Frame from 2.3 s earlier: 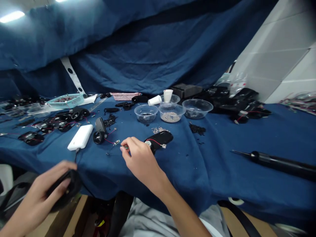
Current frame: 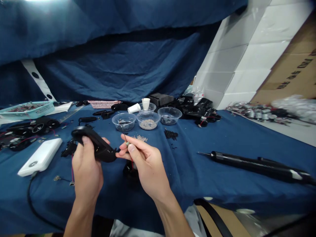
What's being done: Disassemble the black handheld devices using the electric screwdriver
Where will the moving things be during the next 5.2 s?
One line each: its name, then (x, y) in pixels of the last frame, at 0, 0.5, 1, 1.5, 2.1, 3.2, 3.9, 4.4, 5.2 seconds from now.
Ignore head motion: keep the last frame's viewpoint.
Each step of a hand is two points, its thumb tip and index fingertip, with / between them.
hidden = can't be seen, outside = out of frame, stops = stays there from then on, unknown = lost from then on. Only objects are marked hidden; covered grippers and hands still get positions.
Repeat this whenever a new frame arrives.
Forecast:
black curved handle shell: (96, 145) (101, 159) (133, 155) (124, 142) (133, 148) (134, 139) (136, 143) stops
black motor assembly with wires and small circuit board: (131, 170) (130, 168) (133, 168) (135, 168) (136, 172) (132, 175) (136, 176) (135, 181) (136, 182)
left hand: (88, 132)/(99, 141) (111, 142)/(108, 147) (123, 141)/(121, 126) (124, 140)/(125, 139) (130, 146)/(133, 136) (126, 137)/(128, 129) (130, 140)/(132, 132) (124, 139)/(126, 133) (131, 141)/(132, 130)
right hand: (127, 142)/(119, 136) (129, 141)/(123, 144) (141, 136)/(133, 138) (143, 140)/(136, 142) (145, 140)/(139, 143) (146, 150)/(134, 149) (150, 146)/(147, 144) (143, 145)/(142, 143) (144, 144)/(140, 141)

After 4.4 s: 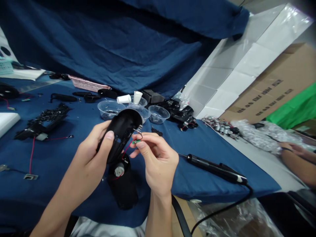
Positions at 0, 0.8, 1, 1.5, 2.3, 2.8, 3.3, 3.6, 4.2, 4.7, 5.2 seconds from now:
black curved handle shell: (122, 135) (125, 137) (125, 136) (127, 135) (127, 134) (128, 133) (131, 135) stops
left hand: (114, 129)/(115, 123) (123, 134)/(122, 121) (122, 132)/(122, 121) (123, 135)/(123, 122) (121, 138)/(125, 123) (123, 137)/(126, 124) (125, 140)/(131, 126) (123, 141)/(130, 125) (125, 140)/(130, 125) (124, 141)/(131, 125) (125, 138)/(125, 122)
right hand: (135, 140)/(136, 138) (135, 139)/(133, 135) (136, 138)/(133, 134) (136, 138)/(136, 137) (136, 137)/(136, 140) (137, 137)/(136, 140) (139, 140)/(140, 143) (139, 140)/(138, 143) (141, 141)/(141, 144) (140, 139)/(139, 144) (141, 137)/(139, 138)

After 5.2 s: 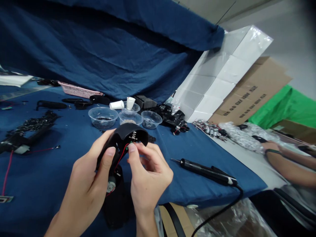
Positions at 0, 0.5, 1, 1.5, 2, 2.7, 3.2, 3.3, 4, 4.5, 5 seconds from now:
black curved handle shell: (121, 142) (127, 144) (119, 142) (116, 143) (112, 140) (114, 141) (119, 142) (119, 142) stops
black motor assembly with wires and small circuit board: (115, 194) (118, 194) (116, 192) (115, 192) (112, 194) (109, 194) (112, 194) (111, 194) (108, 203) (108, 203) (110, 200)
left hand: (115, 148)/(115, 131) (117, 151)/(124, 133) (112, 146)/(112, 131) (107, 145)/(108, 129) (103, 140)/(105, 127) (104, 142)/(106, 128) (114, 143)/(115, 130) (114, 143)/(115, 130) (111, 145)/(112, 130) stops
right hand: (131, 146)/(130, 147) (135, 149)/(134, 151) (132, 144)/(129, 145) (130, 149)/(129, 147) (129, 159)/(124, 153) (129, 159)/(121, 160) (126, 152)/(126, 150) (127, 150)/(127, 148) (129, 150)/(127, 148) stops

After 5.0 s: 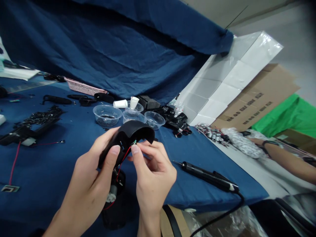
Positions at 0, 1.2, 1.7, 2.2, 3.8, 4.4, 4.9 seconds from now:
black curved handle shell: (123, 142) (109, 146) (80, 140) (76, 138) (96, 149) (115, 153) (113, 156)
black motor assembly with wires and small circuit board: (115, 197) (113, 201) (82, 197) (79, 203) (89, 223) (115, 211) (115, 216)
left hand: (120, 144)/(119, 129) (118, 144)/(115, 131) (94, 126)/(93, 133) (87, 125)/(94, 129) (111, 141)/(111, 137) (128, 147)/(126, 148) (126, 151)/(125, 150)
right hand: (134, 147)/(132, 147) (118, 145)/(119, 144) (144, 116)/(148, 115) unknown

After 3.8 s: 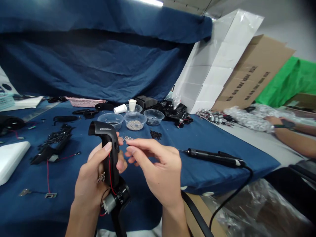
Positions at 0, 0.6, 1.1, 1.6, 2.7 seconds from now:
black curved handle shell: (109, 151) (124, 152) (123, 155) stops
black motor assembly with wires and small circuit board: (116, 203) (133, 194) (134, 198) (137, 191) (122, 200)
small black switch button: hidden (146, 150) (146, 152) (142, 153) (137, 151)
left hand: (118, 143)/(118, 140) (133, 145)/(132, 146) (132, 149)/(132, 148) stops
right hand: (128, 147)/(122, 145) (142, 150)/(143, 147) (144, 152)/(144, 149) (143, 154)/(141, 151) (131, 156)/(136, 150)

